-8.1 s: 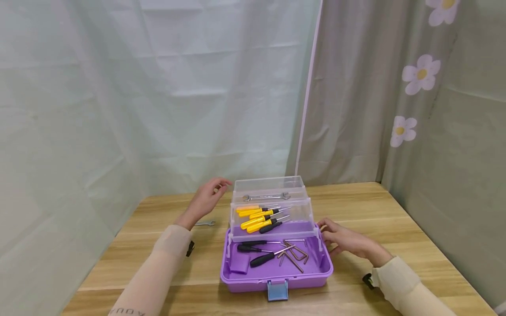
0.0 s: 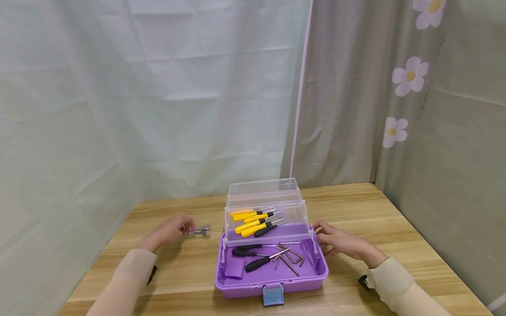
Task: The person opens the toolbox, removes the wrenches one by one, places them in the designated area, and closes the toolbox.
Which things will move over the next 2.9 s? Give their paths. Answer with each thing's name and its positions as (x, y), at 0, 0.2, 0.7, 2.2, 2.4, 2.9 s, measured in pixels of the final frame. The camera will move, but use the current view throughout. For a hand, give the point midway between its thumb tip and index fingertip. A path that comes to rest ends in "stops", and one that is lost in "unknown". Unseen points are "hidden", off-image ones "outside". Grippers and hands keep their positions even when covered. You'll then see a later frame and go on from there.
left hand: (179, 233) (179, 236) (177, 239) (211, 206) (210, 201) (214, 201)

